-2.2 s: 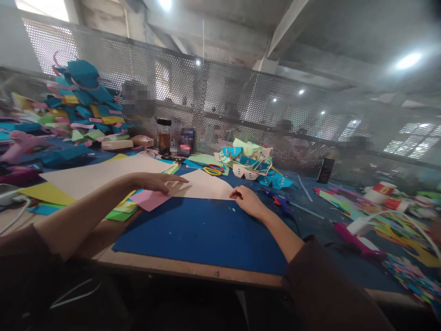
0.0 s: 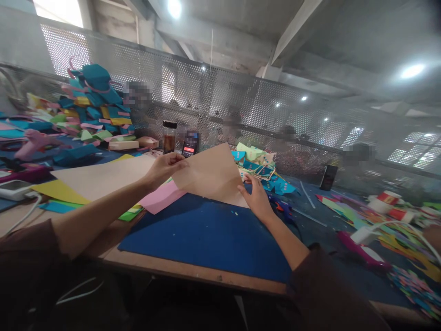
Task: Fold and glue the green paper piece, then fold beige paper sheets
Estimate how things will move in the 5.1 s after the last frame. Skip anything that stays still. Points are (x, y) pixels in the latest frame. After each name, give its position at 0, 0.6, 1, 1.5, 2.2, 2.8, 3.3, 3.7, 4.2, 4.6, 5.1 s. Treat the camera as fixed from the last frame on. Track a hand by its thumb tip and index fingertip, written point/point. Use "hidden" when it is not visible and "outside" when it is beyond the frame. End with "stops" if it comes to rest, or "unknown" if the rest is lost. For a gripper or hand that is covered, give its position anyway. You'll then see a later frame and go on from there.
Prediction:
beige paper sheet: (212, 175) (217, 177) (226, 168) (228, 170) (227, 168) (227, 170) (218, 202) (217, 194) (215, 191) (215, 191) (220, 194)
left hand: (189, 163)/(187, 165) (192, 165)/(190, 166) (197, 177)/(201, 174) (198, 176)/(199, 179) (194, 167)/(194, 167) (195, 166)/(197, 164) (192, 204)/(199, 201) (192, 195)/(189, 196) (192, 188)/(191, 189) (192, 187)/(200, 172) (201, 202)/(213, 198)
right hand: (240, 187)/(244, 175) (242, 179)/(241, 182) (253, 172)/(253, 180) (251, 172)/(250, 179) (248, 174)/(249, 182) (252, 174)/(248, 172) (240, 208)/(233, 203) (235, 206)/(233, 203) (235, 201)/(236, 205) (234, 202)/(239, 208) (234, 202)/(242, 209)

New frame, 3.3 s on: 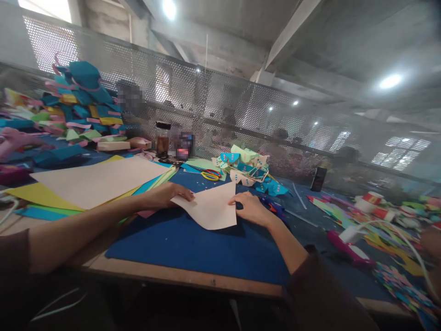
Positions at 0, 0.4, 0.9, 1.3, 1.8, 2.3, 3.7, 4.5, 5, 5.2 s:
beige paper sheet: (212, 204) (211, 197) (209, 194) (210, 194) (214, 196) (216, 197) (216, 197) (214, 197) stops
left hand: (186, 207)/(193, 204) (186, 197)/(183, 199) (186, 191)/(185, 191) (186, 189)/(194, 174) (195, 205)/(207, 201) (196, 208)/(207, 201) (198, 211)/(208, 204) stops
right hand: (235, 210)/(228, 206) (229, 208)/(228, 206) (230, 203)/(231, 207) (229, 204)/(234, 211) (229, 204)/(236, 211) (229, 202)/(239, 211) (229, 205)/(238, 211) (227, 195)/(223, 190) (213, 208)/(206, 205) (214, 208)/(206, 206)

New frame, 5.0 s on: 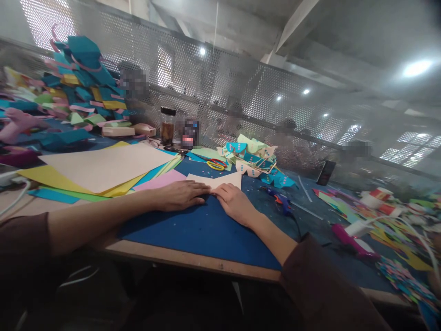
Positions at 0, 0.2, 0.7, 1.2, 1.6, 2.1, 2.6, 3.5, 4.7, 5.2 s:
left hand: (206, 201)/(212, 194) (205, 201)/(212, 193) (206, 195)/(212, 193) (212, 191)/(209, 190) (212, 191)/(209, 189) (204, 189)/(207, 187) (196, 188)/(202, 184) (189, 185)/(201, 167) (179, 183)/(198, 173) (208, 188)/(210, 180)
right hand: (218, 197)/(211, 194) (219, 197)/(210, 194) (222, 195)/(220, 197) (218, 192)/(222, 195) (223, 194)/(225, 194) (230, 196)/(229, 195) (233, 198)/(230, 195) (235, 198)/(231, 195) (240, 200)/(231, 196) (224, 194)/(222, 192)

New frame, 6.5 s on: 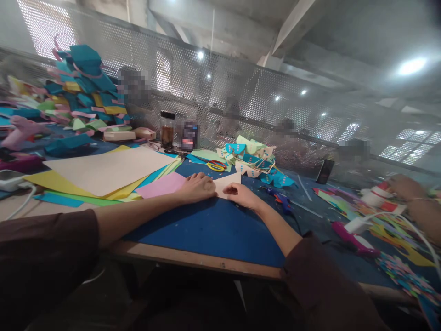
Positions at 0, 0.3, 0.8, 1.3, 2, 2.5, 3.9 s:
left hand: (217, 194)/(212, 182) (217, 194)/(212, 183) (217, 194)/(212, 183) (217, 194)/(212, 183) (223, 196)/(215, 181) (219, 195)/(215, 182) (194, 190)/(205, 179)
right hand: (228, 198)/(223, 193) (233, 200)/(227, 194) (239, 201)/(228, 194) (243, 201)/(229, 195) (240, 198)/(228, 195) stops

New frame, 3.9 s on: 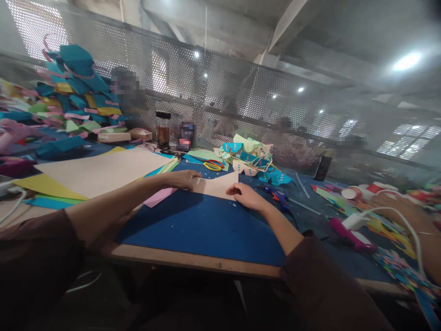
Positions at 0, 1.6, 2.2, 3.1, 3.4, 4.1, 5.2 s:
left hand: (191, 190)/(203, 178) (184, 184)/(199, 179) (199, 183)/(203, 176) (202, 180)/(205, 176) (199, 171)/(199, 166) (199, 160)/(199, 162) (210, 169)/(208, 174)
right hand: (237, 198)/(227, 195) (237, 198)/(226, 195) (239, 190)/(234, 187) (240, 185)/(235, 182) (242, 179)/(238, 177) (240, 173)/(238, 173) (242, 170)/(243, 170)

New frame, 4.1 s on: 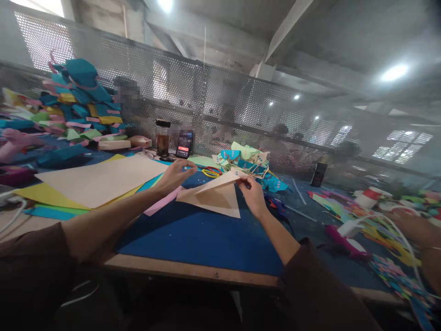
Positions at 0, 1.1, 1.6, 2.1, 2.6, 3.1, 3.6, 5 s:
beige paper sheet: (214, 194) (217, 188) (232, 177) (229, 179) (223, 175) (225, 179) (228, 198) (214, 185)
left hand: (198, 169)/(197, 170) (209, 177)/(207, 182) (204, 169)/(202, 175) (202, 165)/(201, 170) (202, 168)/(199, 173) (204, 174)/(205, 176) (203, 194)/(210, 192) (211, 185)/(212, 188)
right hand: (238, 181)/(236, 181) (240, 178)/(240, 178) (254, 172)/(252, 176) (252, 173)/(251, 177) (252, 172)/(255, 171) (251, 175)/(249, 176) (255, 168)/(244, 175) (224, 192)/(220, 191)

